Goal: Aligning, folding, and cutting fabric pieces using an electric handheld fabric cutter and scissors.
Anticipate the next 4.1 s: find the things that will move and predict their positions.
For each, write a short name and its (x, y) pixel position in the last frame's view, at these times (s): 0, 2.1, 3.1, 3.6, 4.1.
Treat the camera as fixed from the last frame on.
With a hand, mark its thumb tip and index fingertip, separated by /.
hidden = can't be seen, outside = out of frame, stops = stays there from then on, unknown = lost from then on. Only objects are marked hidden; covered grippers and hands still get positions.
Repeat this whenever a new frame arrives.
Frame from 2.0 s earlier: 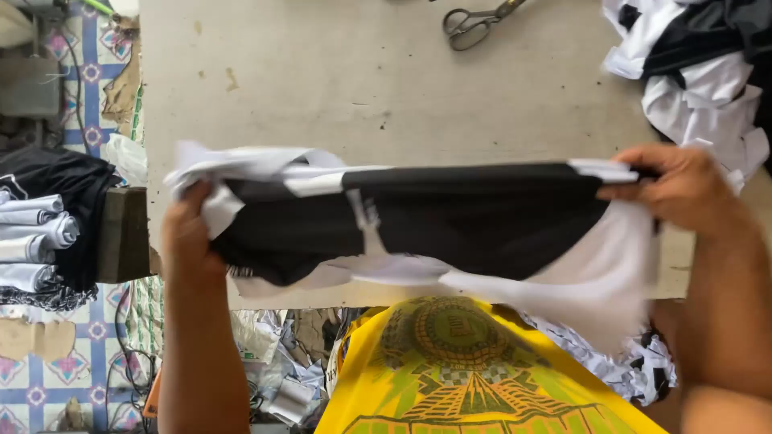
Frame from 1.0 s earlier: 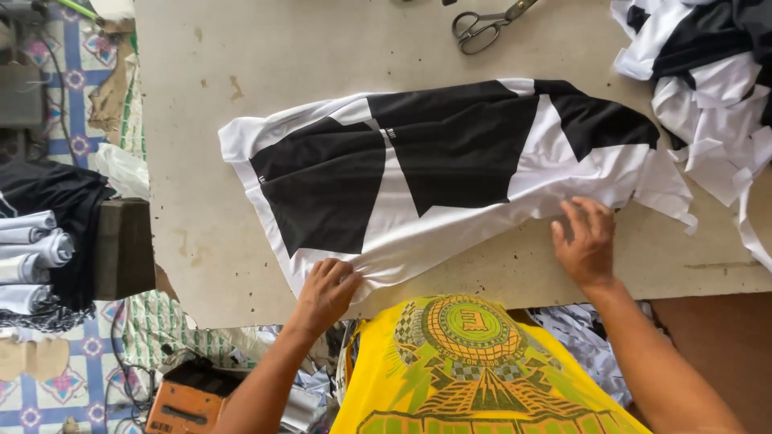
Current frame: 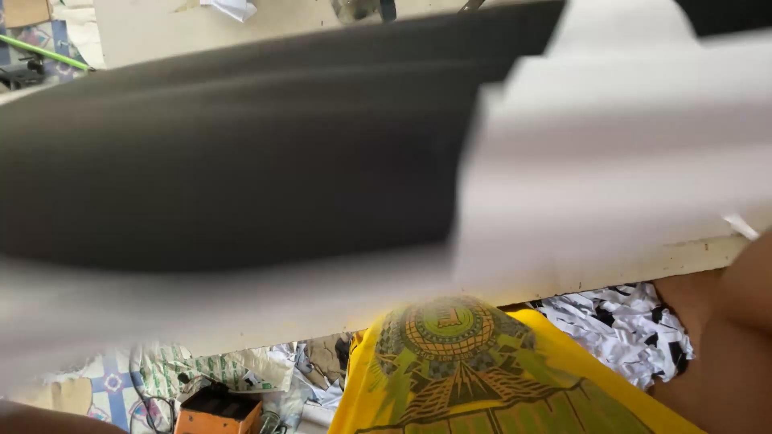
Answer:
white fabric with black printed panels: (386, 169) (371, 226) (364, 204) (362, 187) (359, 166)
left hand: (74, 215)/(63, 188) (233, 331)/(211, 306) (183, 316)/(197, 288) unknown
right hand: (649, 72)/(656, 30) (471, 261)/(469, 248) (514, 204)/(505, 200) unknown

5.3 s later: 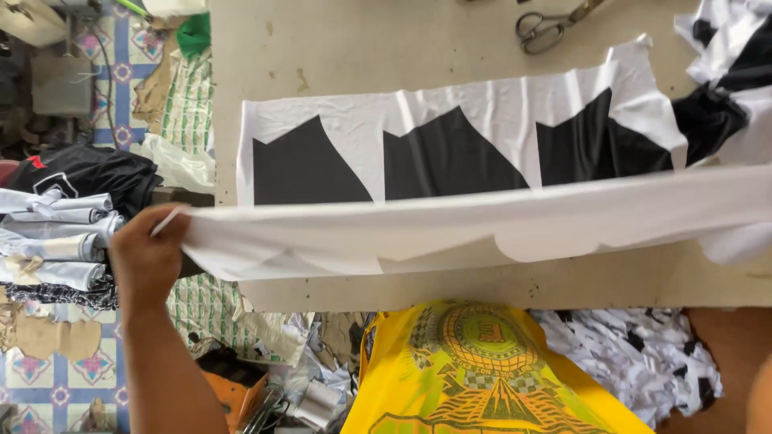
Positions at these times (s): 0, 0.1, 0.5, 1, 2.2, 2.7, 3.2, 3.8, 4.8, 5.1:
white fabric with black printed panels: (464, 187) (464, 178) (466, 174) (468, 174) (437, 156) (446, 173) (439, 176) (448, 167) (447, 160) (443, 165)
left hand: (188, 216)/(184, 207) (210, 179)/(208, 174) (257, 130)/(253, 134) (260, 118)/(252, 116) (312, 185)/(291, 161) (321, 196)/(302, 169) (320, 196)/(298, 168) (343, 192)/(321, 157) (432, 188)/(408, 121) (515, 200)/(508, 137)

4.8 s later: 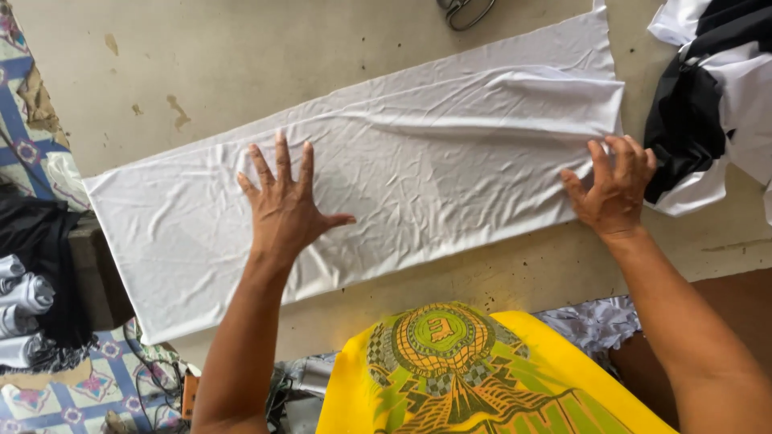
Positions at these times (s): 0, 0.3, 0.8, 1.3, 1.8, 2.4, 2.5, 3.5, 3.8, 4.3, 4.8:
white fabric with black printed panels: (368, 181) (370, 178) (369, 186) (383, 182) (398, 178) (379, 180) (377, 180) (355, 225) (341, 201) stops
large metal scissors: (467, 10) (467, 10) (467, 10) (467, 10) (467, 10) (467, 10) (467, 10) (497, 295) (503, 351) (476, 314) (473, 306)
left hand: (356, 219)/(311, 144) (452, 214)/(433, 146) (453, 219)/(422, 140) (455, 215)/(433, 142) (413, 199)/(375, 142) (212, 291)/(169, 280) (208, 290)/(169, 281) (307, 289)/(292, 282) (428, 272)/(424, 258) (451, 253)/(446, 252) (448, 250)/(451, 250)
right hand: (571, 169)/(593, 143) (600, 101)/(591, 87) (587, 91)/(585, 83) (646, 134)/(651, 113) (587, 165)/(596, 145) (490, 45)/(498, 23) (465, 10)/outside unknown

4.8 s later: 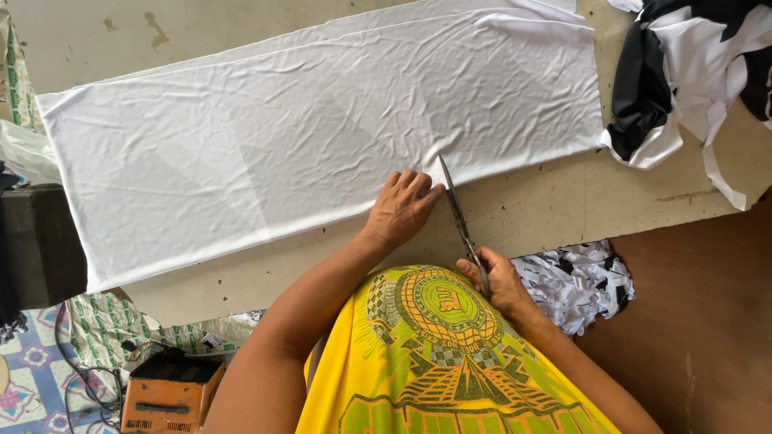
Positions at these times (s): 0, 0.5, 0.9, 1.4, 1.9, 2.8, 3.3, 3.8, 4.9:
white fabric with black printed panels: (332, 135) (323, 136) (316, 140) (315, 140) (313, 141) (308, 142) (310, 141) (303, 144) (327, 126)
large metal scissors: (464, 229) (463, 230) (456, 210) (449, 186) (446, 183) (435, 148) (429, 119) (422, 95) (602, 37)
white and black fabric offcut: hidden hidden hidden hidden hidden hidden hidden (506, 71) (590, 87)
left hand: (435, 192)/(438, 193) (434, 194)/(439, 193) (435, 195)/(440, 195) (434, 197)/(439, 196) (434, 196)/(439, 196) (431, 197)/(434, 198) (432, 198)/(434, 199) (433, 199)/(435, 201) (439, 155)/(431, 114)
right hand: (454, 263)/(465, 270) (454, 263)/(468, 271) (449, 238)/(463, 251) (447, 217)/(461, 232) (445, 214)/(459, 229) (436, 174)/(446, 194) (429, 145)/(442, 167) (420, 120)/(439, 138) (566, 78)/(594, 86)

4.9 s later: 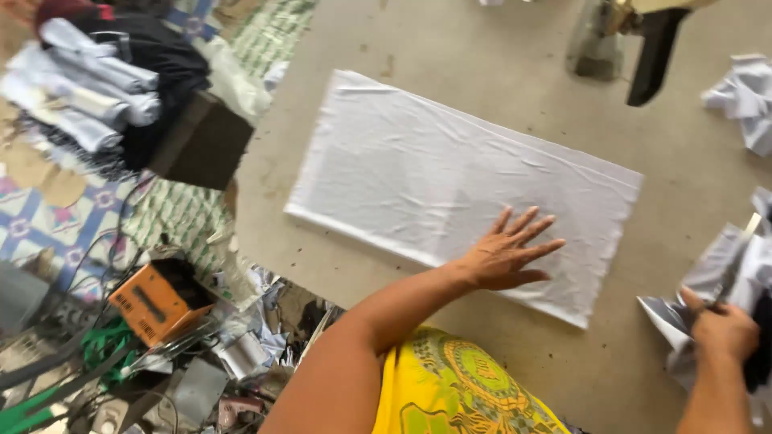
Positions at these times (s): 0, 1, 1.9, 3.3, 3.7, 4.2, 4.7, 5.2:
white fabric with black printed panels: (464, 195) (489, 200) (473, 203) (491, 176) (486, 174) (474, 178) (455, 168) (464, 176)
large metal scissors: (730, 275) (709, 288) stops
cream electric fabric cutter: (633, 30) (633, 30) hidden hidden hidden (668, 4) (639, 179) (503, 348)
left hand: (537, 274)/(552, 241) (336, 140)/(344, 125) (308, 221)/(313, 213) (349, 115)/(348, 113) (347, 157)/(354, 148) (324, 165)/(323, 148) (324, 162)/(321, 145) (440, 230)/(447, 222)
right hand: (675, 285)/(697, 309) (575, 251)/(601, 239) (590, 338)/(597, 328) (642, 242)/(642, 237) (607, 236)/(606, 225) (626, 50)/(659, 36) (604, 260)/(611, 266) (468, 394)/(492, 385)

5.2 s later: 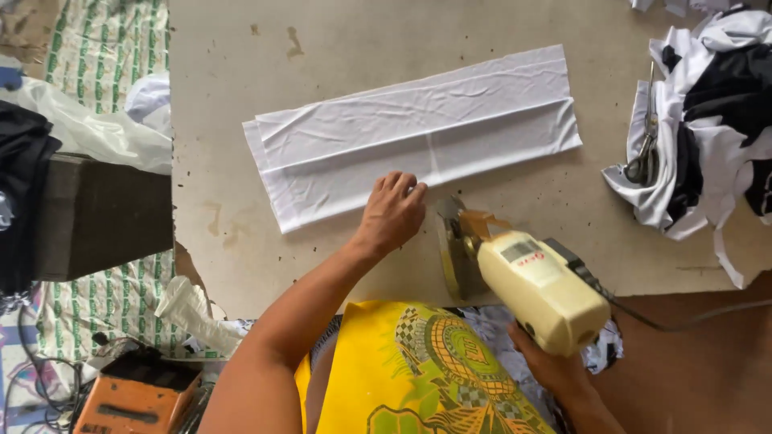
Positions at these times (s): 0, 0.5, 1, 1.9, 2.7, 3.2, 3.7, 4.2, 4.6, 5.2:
white fabric with black printed panels: (416, 139) (407, 143) (406, 142) (395, 145) (344, 154) (278, 117) (348, 107) (342, 114) (336, 112) (332, 111)
cream electric fabric cutter: (528, 280) (522, 243) (518, 233) (509, 175) (475, 50) (502, 168) (532, 237) (449, 220) (438, 212) (415, 182)
left hand: (417, 201)/(420, 190) (420, 195)/(423, 188) (417, 198)/(426, 188) (422, 198)/(426, 196) (423, 197)/(428, 190) (335, 125)/(307, 96) (316, 190)/(311, 176) (334, 202)/(332, 197) (331, 202)/(328, 204) (328, 204)/(328, 206)
right hand: (510, 332)/(522, 311) (496, 292)/(526, 255) (493, 286)/(522, 242) (485, 237)/(491, 253) (463, 131)/(466, 135) (502, 231)/(508, 237) (537, 293)/(531, 266) (445, 282)/(447, 245) (431, 273)/(435, 232) (409, 246)/(418, 219)

